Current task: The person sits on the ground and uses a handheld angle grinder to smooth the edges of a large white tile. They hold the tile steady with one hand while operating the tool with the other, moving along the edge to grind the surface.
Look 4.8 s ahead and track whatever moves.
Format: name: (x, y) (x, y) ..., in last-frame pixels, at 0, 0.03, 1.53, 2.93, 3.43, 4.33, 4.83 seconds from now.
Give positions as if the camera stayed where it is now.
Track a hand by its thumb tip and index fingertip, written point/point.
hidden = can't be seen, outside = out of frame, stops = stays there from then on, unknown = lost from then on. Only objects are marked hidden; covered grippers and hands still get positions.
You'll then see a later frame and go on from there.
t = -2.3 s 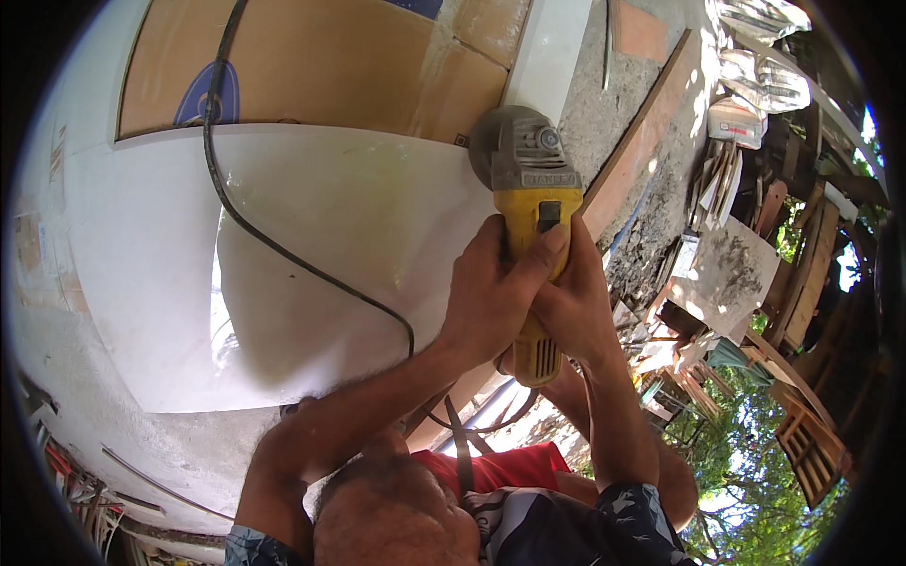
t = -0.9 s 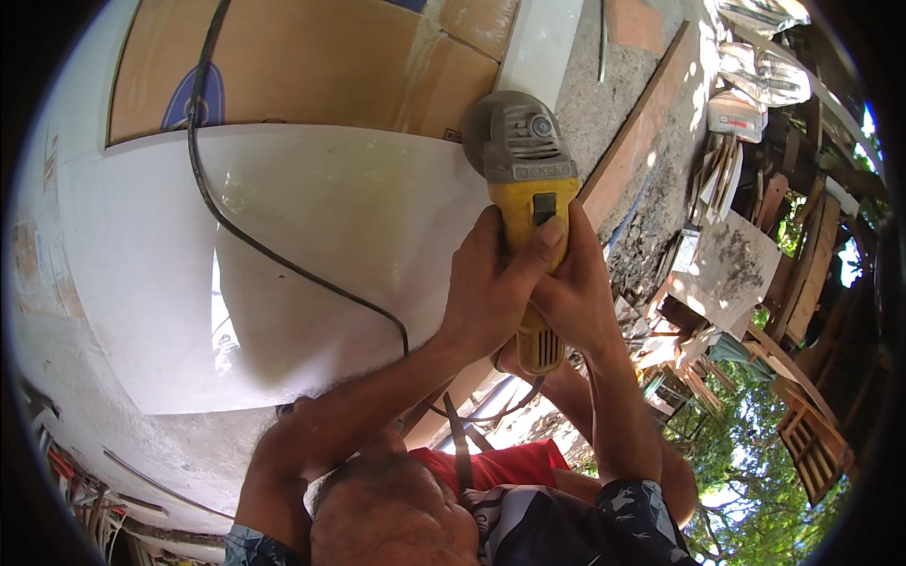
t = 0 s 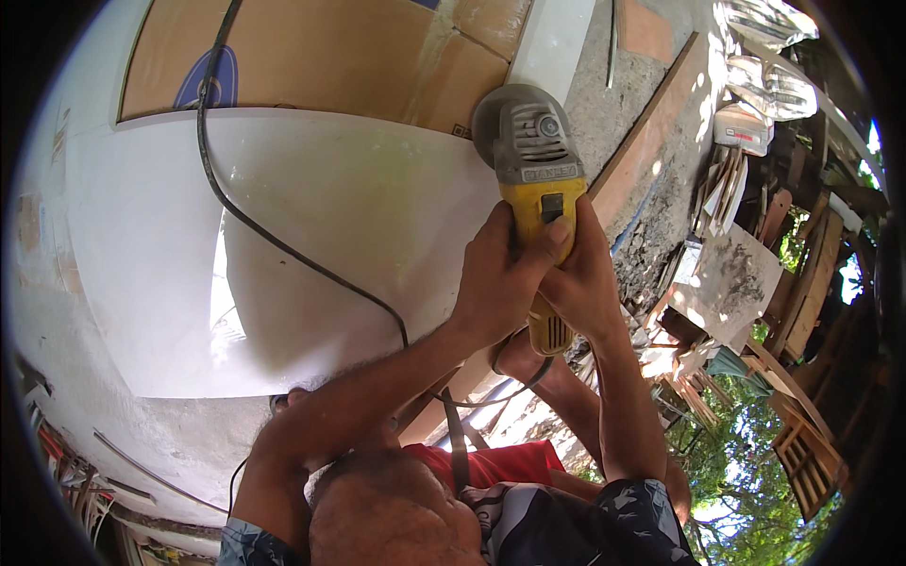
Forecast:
yellow and grey angle grinder: (542, 202) (541, 202) (548, 200) (550, 199) (552, 200) (555, 199) (560, 199)
left hand: (562, 223)/(541, 219) (561, 223)/(540, 219) (567, 219)/(547, 204) (567, 219)/(551, 200) (569, 219)/(554, 199) (570, 217)/(557, 200) (582, 220)/(565, 195)
right hand: (529, 252)/(540, 202) (528, 252)/(540, 201) (535, 247)/(545, 195) (537, 243)/(551, 198) (538, 241)/(552, 196) (538, 241)/(554, 196) (546, 240)/(561, 192)

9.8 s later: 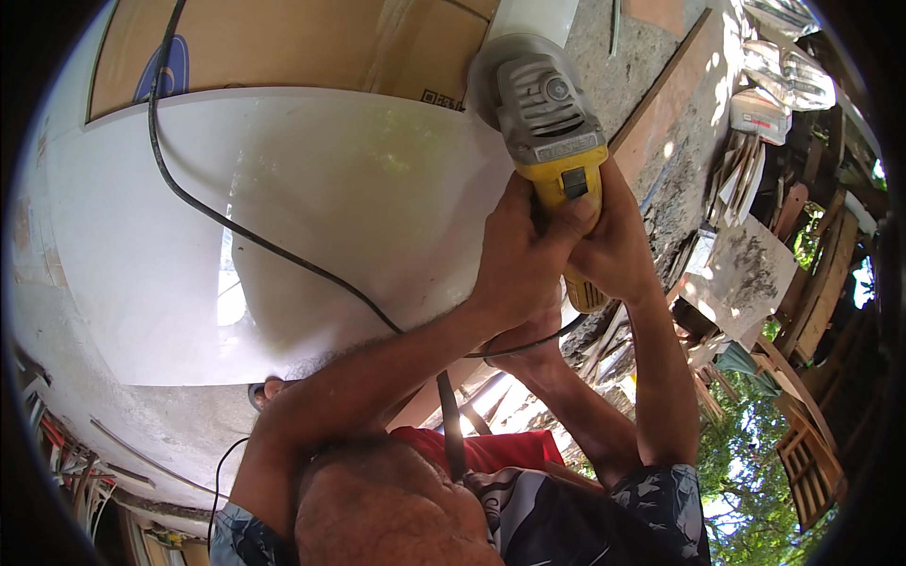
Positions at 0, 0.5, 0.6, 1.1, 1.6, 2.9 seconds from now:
yellow and grey angle grinder: (562, 174) (547, 173) (547, 173) (559, 164) (551, 165) (685, 233)
left hand: (587, 197)/(563, 167) (575, 196)/(549, 166) (575, 195)/(549, 166) (586, 188)/(566, 159) (579, 189)/(557, 163) (328, 280)/(358, 203)
right hand: (545, 223)/(560, 159) (536, 224)/(543, 151) (535, 224)/(542, 149) (552, 217)/(559, 146) (547, 218)/(552, 143) (638, 255)/(666, 219)

